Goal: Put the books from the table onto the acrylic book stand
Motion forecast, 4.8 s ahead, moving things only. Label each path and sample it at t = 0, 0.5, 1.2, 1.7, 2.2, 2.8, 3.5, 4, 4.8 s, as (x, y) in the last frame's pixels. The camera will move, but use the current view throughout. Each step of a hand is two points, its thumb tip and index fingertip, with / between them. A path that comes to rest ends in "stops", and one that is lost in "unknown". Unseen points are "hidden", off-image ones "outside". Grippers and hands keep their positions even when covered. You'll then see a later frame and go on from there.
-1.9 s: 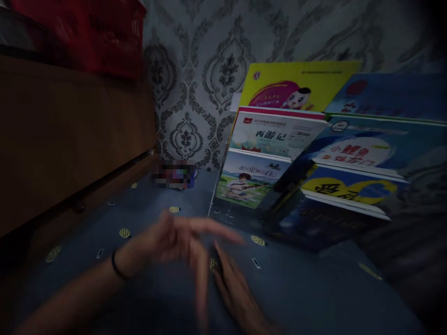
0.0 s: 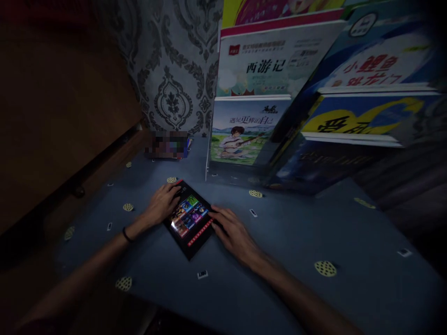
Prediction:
red and black folk culture book: (189, 219) (189, 225) (183, 222) (183, 222) (188, 227) (196, 225) (199, 228) (179, 224) (176, 209)
left hand: (179, 197)/(183, 189) (179, 194)/(184, 188) (151, 226)/(159, 220) (152, 224)/(158, 218) (183, 206)/(186, 200) (206, 215)/(212, 208) (201, 268)/(214, 264) (157, 225)/(159, 219) (191, 219)/(188, 203)
right hand: (213, 223)/(204, 215) (211, 224)/(201, 217) (156, 223)/(148, 211) (182, 206)/(176, 195) (197, 214)/(188, 204) (230, 215)/(223, 205) (231, 221)/(222, 216) (185, 267)/(170, 265) (210, 204)/(201, 195)

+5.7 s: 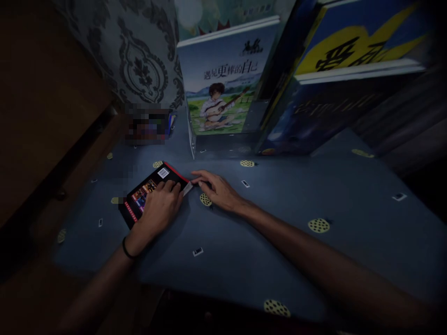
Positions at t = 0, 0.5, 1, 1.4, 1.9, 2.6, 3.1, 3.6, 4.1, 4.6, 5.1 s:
red and black folk culture book: (152, 196) (153, 198) (155, 198) (157, 197) (159, 198) (162, 185) stops
left hand: (181, 191)/(180, 189) (182, 194)/(179, 190) (141, 203)/(142, 191) (139, 203)/(139, 192) (146, 197)/(145, 187) (164, 219)/(160, 201) (162, 218)/(162, 210) (157, 215)/(162, 213) (146, 186)/(146, 179) (159, 177)/(153, 175) (157, 180)/(151, 176)
right hand: (199, 183)/(188, 173) (196, 186)/(185, 182) (192, 194)/(183, 188) (192, 186)/(182, 180) (191, 189)/(179, 182) (195, 177)/(186, 172) (177, 209)/(165, 206) (178, 209)/(165, 207) (164, 235)/(151, 229) (190, 185)/(184, 179) (191, 188)/(185, 177)

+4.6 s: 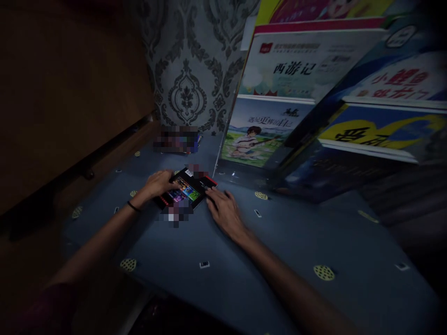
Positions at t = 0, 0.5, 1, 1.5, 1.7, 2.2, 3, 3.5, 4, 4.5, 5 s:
red and black folk culture book: (184, 193) (185, 192) (190, 190) (200, 177) (188, 204) (195, 218) stops
left hand: (181, 184)/(174, 180) (183, 186)/(176, 181) (184, 180)/(178, 174) (181, 179)/(182, 168) (181, 202)/(187, 192) (175, 205)/(188, 201) (181, 206)/(188, 198) (210, 239)/(225, 234) (195, 253)/(212, 256) (173, 196)/(179, 208) (184, 199)/(186, 186)
right hand: (208, 199)/(203, 193) (208, 203)/(205, 190) (205, 205)/(205, 199) (216, 198)/(212, 190) (221, 207)/(210, 201) (215, 215)/(204, 211) (217, 202)/(210, 188) (220, 201)/(212, 188) (212, 207)/(207, 193) (172, 220)/(168, 204) (185, 241)/(178, 222)

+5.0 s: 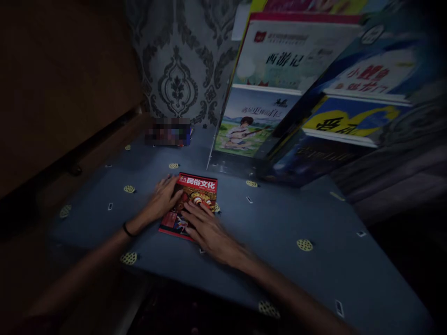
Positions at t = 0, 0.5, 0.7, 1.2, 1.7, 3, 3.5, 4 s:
red and black folk culture book: (191, 206) (189, 210) (191, 211) (193, 209) (207, 186) (208, 190) (218, 171) (233, 153)
left hand: (179, 191)/(181, 179) (181, 193)/(184, 183) (181, 193)/(185, 183) (191, 175)/(191, 178) (188, 166)/(191, 169) (194, 186)/(194, 181) (203, 170)/(198, 173) (217, 151)/(213, 153)
right hand: (184, 230)/(176, 213) (204, 194)/(208, 181) (208, 203)/(209, 188) (209, 199)/(217, 180) (223, 192)/(214, 186) (223, 201)/(215, 190) (243, 182)/(237, 183) (259, 167)/(252, 170)

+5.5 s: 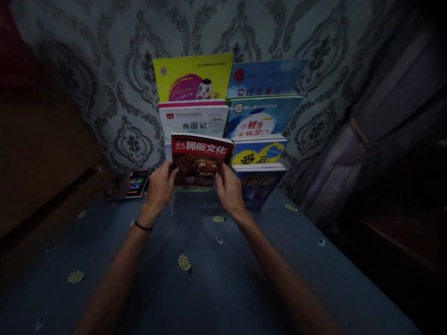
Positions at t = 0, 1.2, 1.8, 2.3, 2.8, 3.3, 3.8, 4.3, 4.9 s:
red and black folk culture book: (199, 162) (193, 171) stops
black book with orange trim: (129, 185) (129, 185) (129, 185) (129, 185) (129, 185) (126, 188) (117, 222) (146, 261) (126, 289)
left hand: (175, 169)/(175, 170) (170, 177)/(172, 173) (171, 176)/(170, 171) (168, 167)/(169, 165) (165, 172)/(164, 164) (139, 196)/(138, 188) (137, 224)/(140, 227) (157, 246)/(162, 234) (126, 231)/(128, 226)
right hand: (217, 174)/(213, 159) (210, 179)/(207, 166) (210, 179)/(208, 167) (208, 169)/(210, 153) unknown

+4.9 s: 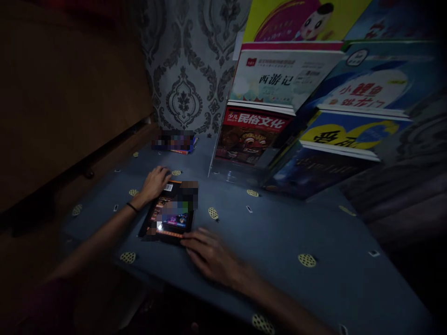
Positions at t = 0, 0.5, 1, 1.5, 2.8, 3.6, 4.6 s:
black book with orange trim: (170, 212) (169, 213) (171, 211) (173, 213) (170, 213) (166, 215) (188, 183)
left hand: (170, 176)/(171, 172) (167, 182)/(169, 178) (166, 198)/(167, 188) (161, 227)/(166, 217) (155, 225)/(170, 219) (171, 202)/(171, 196) (170, 178)/(177, 165)
right hand: (190, 243)/(178, 235) (185, 200)/(182, 189) (188, 198)/(183, 188) (156, 200)/(150, 193) (183, 201)/(178, 191) (185, 237)/(175, 236) (203, 204)/(201, 195)

